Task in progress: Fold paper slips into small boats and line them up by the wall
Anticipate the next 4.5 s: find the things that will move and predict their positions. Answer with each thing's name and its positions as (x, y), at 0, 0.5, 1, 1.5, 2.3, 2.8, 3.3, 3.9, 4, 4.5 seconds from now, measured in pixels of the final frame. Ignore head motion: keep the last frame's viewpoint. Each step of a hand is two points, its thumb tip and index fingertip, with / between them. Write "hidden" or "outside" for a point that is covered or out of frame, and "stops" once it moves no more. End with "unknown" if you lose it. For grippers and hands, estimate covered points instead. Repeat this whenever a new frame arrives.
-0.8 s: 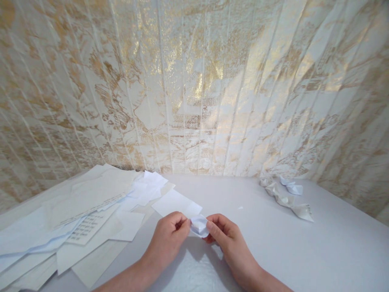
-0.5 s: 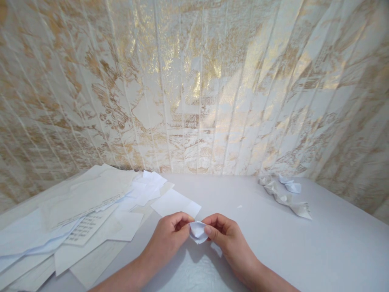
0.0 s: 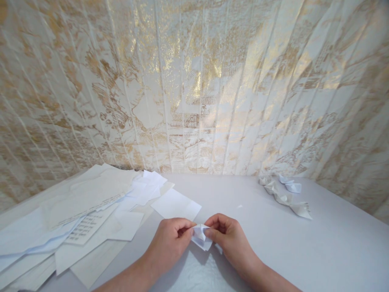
white folded paper boat: (201, 237) (200, 242) (197, 247) (196, 246) (199, 251) (198, 241) (198, 243) (197, 242) (197, 241) (204, 241)
left hand: (193, 230)/(201, 231) (196, 237)/(199, 242) (203, 231)/(199, 244) (207, 235)/(203, 246) (207, 232)/(204, 249) (204, 229)/(197, 241) (206, 231)/(204, 244) (206, 239)/(198, 244) (205, 239)/(199, 244) (205, 244)/(197, 240)
right hand: (206, 231)/(205, 231) (209, 231)/(202, 235) (206, 236)/(199, 239) (204, 236)/(199, 236) (209, 237)/(203, 244) (206, 233)/(202, 236) (210, 235)/(206, 239) (205, 237)/(201, 238) (206, 239)/(200, 238) (213, 240)/(203, 241)

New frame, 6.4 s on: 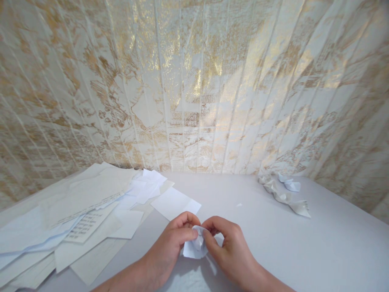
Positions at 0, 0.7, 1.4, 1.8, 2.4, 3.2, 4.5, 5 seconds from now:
white folded paper boat: (196, 244) (194, 252) (197, 240) (198, 241) (200, 249) (196, 247) (195, 262) (201, 257)
left hand: (199, 235)/(199, 231) (195, 239)/(195, 241) (191, 227)/(184, 242) (191, 226)/(181, 240) (189, 234)/(191, 238) (195, 232)/(195, 242) (192, 239)/(194, 253) (193, 241)/(193, 249)
right hand: (206, 232)/(199, 238) (208, 236)/(197, 241) (209, 229)/(203, 233) (208, 230)/(202, 232) (208, 236)/(200, 236) (208, 239)/(198, 239) (208, 245)/(201, 252) (207, 237)/(202, 244)

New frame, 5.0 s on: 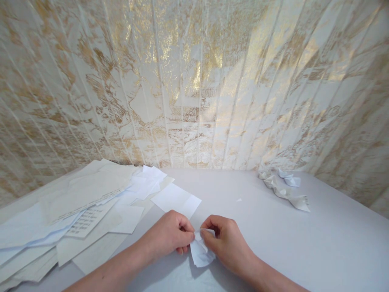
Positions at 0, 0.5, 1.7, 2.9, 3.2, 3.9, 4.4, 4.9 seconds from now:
white folded paper boat: (201, 251) (200, 254) (199, 249) (198, 243) (203, 236) (199, 228) (198, 231) (200, 238)
left hand: (193, 236)/(194, 243) (188, 239)/(188, 244) (192, 240)/(195, 241) (196, 236)/(196, 242) (196, 231)/(191, 243) (189, 225)/(184, 234) stops
right hand: (207, 232)/(202, 239) (204, 235)/(198, 240) (208, 234)/(197, 236) (196, 227)/(196, 230) (201, 221)/(201, 225) (204, 226)/(203, 223) (203, 238)/(201, 221) (201, 235)/(199, 214)

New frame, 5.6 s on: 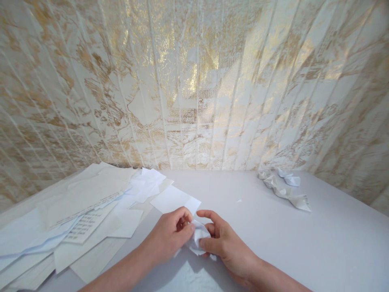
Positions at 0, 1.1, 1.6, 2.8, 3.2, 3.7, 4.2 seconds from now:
white folded paper boat: (199, 238) (201, 224) (202, 229) (202, 243) (199, 250) (198, 252) (196, 232)
left hand: (193, 226)/(190, 232) (194, 224)/(200, 216) (197, 226)/(197, 217) (197, 230)/(193, 232) (192, 234)/(194, 240) (193, 233)/(199, 242) (193, 224)/(191, 228)
right hand: (200, 246)/(197, 218) (208, 236)/(202, 215) (207, 242)/(201, 215) (208, 227)/(205, 235) (207, 232)/(203, 241) (205, 235)/(200, 241) (211, 212)/(206, 216)

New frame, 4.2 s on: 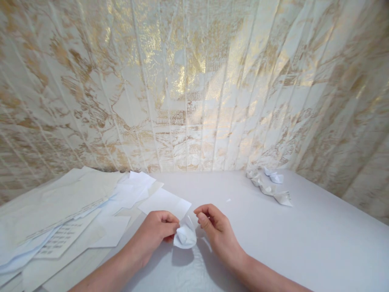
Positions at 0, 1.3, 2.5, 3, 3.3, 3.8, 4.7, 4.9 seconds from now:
white folded paper boat: (185, 235) (179, 249) (186, 232) (188, 239) (190, 245) (189, 255) (193, 252) (193, 249)
left hand: (181, 227)/(179, 232) (171, 239)/(179, 243) (174, 229)/(174, 237) (176, 236)/(176, 244) (175, 241)/(177, 249) (176, 244)/(177, 254) stops
right hand: (199, 213)/(195, 218) (183, 256)/(183, 265) (193, 228)/(197, 234) (198, 228)/(198, 235) (197, 230)/(194, 237) (193, 231)/(198, 248) (192, 242)/(183, 234) (191, 239)/(184, 230)

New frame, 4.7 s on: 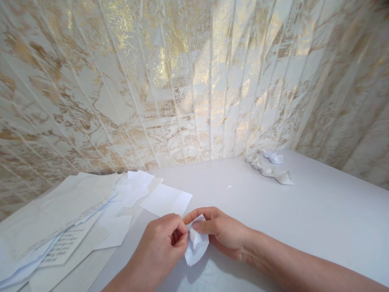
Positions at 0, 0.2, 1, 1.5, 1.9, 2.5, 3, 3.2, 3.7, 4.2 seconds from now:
white folded paper boat: (196, 241) (196, 239) (190, 223) (186, 221) (189, 227) (187, 223) (186, 227) (186, 226) (193, 245) (201, 235)
left hand: (181, 236)/(182, 245) (180, 236)/(183, 245) (174, 224)/(177, 232) (176, 219)/(174, 226) (184, 225)/(180, 231) (182, 221)/(177, 227) (185, 227)/(179, 232) (183, 223)/(178, 229) (180, 235)/(180, 243) (194, 224)/(192, 230)
right hand: (194, 232)/(185, 226) (193, 230)/(186, 222) (196, 228)/(191, 229) (194, 213)/(194, 224) (198, 218)/(196, 228) (198, 224)/(192, 227) (194, 230)/(191, 234) (194, 225)/(193, 231) (198, 226)/(190, 235) (211, 222)/(197, 223)

